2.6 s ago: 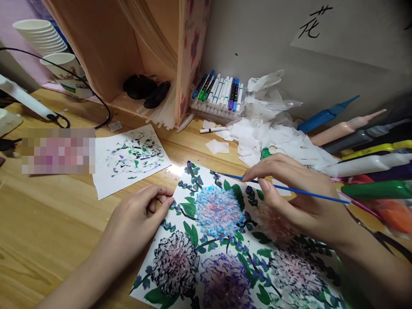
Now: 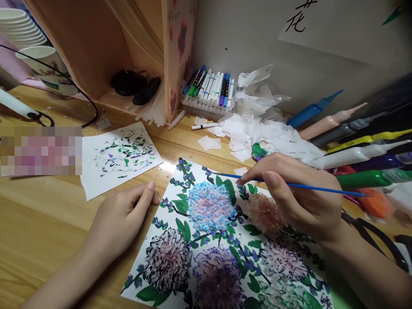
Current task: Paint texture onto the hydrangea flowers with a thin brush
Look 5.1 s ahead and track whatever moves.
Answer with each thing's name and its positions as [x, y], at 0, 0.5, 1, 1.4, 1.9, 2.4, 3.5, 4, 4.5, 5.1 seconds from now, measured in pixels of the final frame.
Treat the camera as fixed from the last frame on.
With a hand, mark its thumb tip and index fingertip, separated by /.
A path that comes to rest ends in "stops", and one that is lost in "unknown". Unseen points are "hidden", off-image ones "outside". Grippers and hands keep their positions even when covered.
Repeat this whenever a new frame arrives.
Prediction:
thin blue paintbrush: [290, 185] [278, 184] [254, 182] [245, 186] [255, 183] [244, 180] [293, 143] [357, 128] [290, 179] [274, 168]
left hand: [155, 186]/[153, 206] [156, 187]/[155, 205] [161, 191]/[148, 211] [163, 196]/[151, 211] stops
right hand: [262, 176]/[244, 184] [253, 178]/[238, 186] [239, 182]/[225, 182] [233, 185]/[220, 186] [237, 182]/[222, 183] [235, 181]/[223, 181] [290, 128]/[288, 150] [330, 118]/[300, 142] [259, 176]/[247, 186] [256, 167]/[245, 178]

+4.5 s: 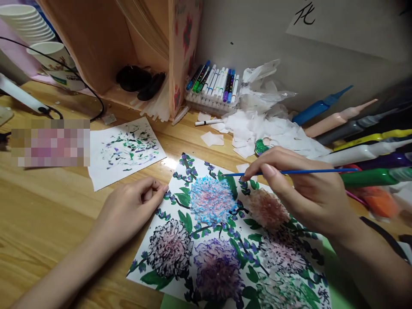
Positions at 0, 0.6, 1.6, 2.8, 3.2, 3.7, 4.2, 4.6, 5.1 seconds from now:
thin blue paintbrush: [291, 173] [276, 162] [321, 150] outside [401, 209] [369, 191] [353, 185] stops
hydrangea painting on white paper: [227, 235] [227, 235] [227, 235] [193, 189] [196, 197] stops
left hand: [166, 188]/[155, 200] [166, 188]/[157, 199] [166, 188]/[157, 197] [146, 161]/[139, 161] outside outside outside outside outside
right hand: [260, 170]/[248, 179] [258, 161]/[247, 172] [285, 147]/[268, 162] [411, 232]/[386, 218] outside/[373, 194] [351, 185]/[328, 175] [338, 181]/[324, 172] [337, 178]/[320, 170] [340, 181]/[318, 173]

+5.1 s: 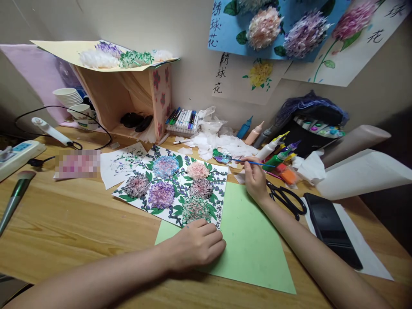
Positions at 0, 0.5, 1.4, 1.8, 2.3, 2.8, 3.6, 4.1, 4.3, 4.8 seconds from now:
thin blue paintbrush: [253, 163] [242, 164] [210, 176] [209, 178] [208, 177] [206, 177] [207, 177] [240, 147] [239, 141] [233, 144]
left hand: [220, 246]/[218, 245] [221, 245]/[217, 245] [217, 244]/[211, 251] stops
right hand: [247, 163]/[241, 162] [238, 165]/[233, 162] [202, 179]/[198, 180] [199, 183]/[195, 184] [200, 182]/[195, 183] [200, 180]/[195, 182] [200, 180]/[196, 181] [227, 150]/[221, 152] [237, 142]/[233, 146] [230, 146]/[227, 151]

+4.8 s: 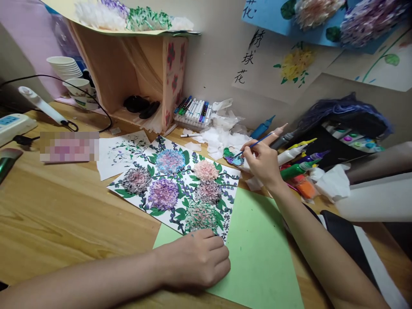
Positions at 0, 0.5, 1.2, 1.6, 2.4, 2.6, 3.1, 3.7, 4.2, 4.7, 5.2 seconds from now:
thin blue paintbrush: [252, 145] [207, 164] [196, 165] [198, 164] [253, 132] [243, 138] [254, 131] [165, 205] [166, 201] [163, 201] [178, 187]
left hand: [224, 265]/[215, 266] [223, 261]/[214, 268] [222, 264]/[215, 273] [222, 263]/[214, 272] [224, 266]/[214, 268] [225, 268]/[216, 267] [180, 246]/[174, 238] [96, 140]/[120, 167] [89, 140]/[118, 167] [89, 139]/[119, 167] [91, 138]/[118, 166]
right hand: [247, 147]/[243, 152] [197, 170]/[191, 173] [188, 170]/[185, 173] [189, 169]/[186, 172] [249, 131]/[246, 141] [240, 140]/[238, 148] [241, 135]/[238, 142] [155, 208]/[142, 209] [156, 204]/[144, 205] [154, 205]/[144, 206] [165, 192]/[151, 194]

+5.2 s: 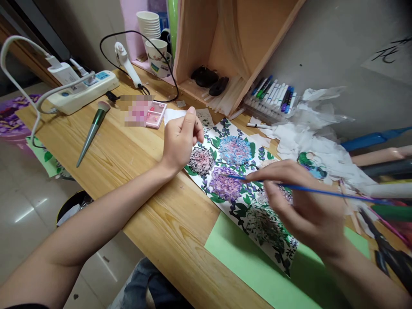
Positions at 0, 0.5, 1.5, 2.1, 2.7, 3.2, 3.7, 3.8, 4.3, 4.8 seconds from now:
thin blue paintbrush: [303, 189] [377, 137] [295, 180] [254, 188] [254, 190] [252, 190] [281, 182] [267, 188] [259, 195] [264, 199]
left hand: [196, 100]/[203, 139] [222, 151]/[219, 167] [201, 108]/[202, 143] [204, 110]/[204, 147] [204, 112]/[203, 146] [205, 111]/[203, 146] [209, 115]/[205, 148] stops
right hand: [264, 186]/[249, 182] [369, 139]/[356, 148] [268, 184]/[254, 182] [238, 190]/[229, 189] [239, 191]/[228, 190] [237, 193]/[226, 190] [255, 186]/[244, 186] [249, 189]/[238, 191] [243, 196]/[232, 197] [243, 196]/[233, 198]

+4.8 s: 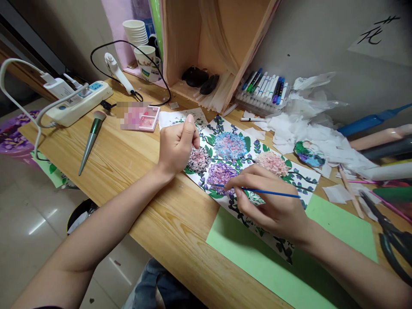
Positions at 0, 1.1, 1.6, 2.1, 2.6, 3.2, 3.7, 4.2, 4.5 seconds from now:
thin blue paintbrush: [256, 191] [254, 191] [256, 188] [381, 122] [347, 130] [305, 181] [253, 195] [257, 197] [256, 198]
left hand: [198, 115]/[199, 148] [197, 117]/[199, 148] [194, 114]/[198, 146] [206, 128]/[204, 155] [207, 128]/[202, 153] [189, 110]/[196, 141] [190, 113]/[197, 144] stops
right hand: [237, 190]/[226, 192] [236, 190]/[225, 194] [240, 189]/[229, 191] [375, 123]/[358, 138] [348, 129]/[336, 141] [293, 180]/[271, 179] [243, 196]/[230, 194] stops

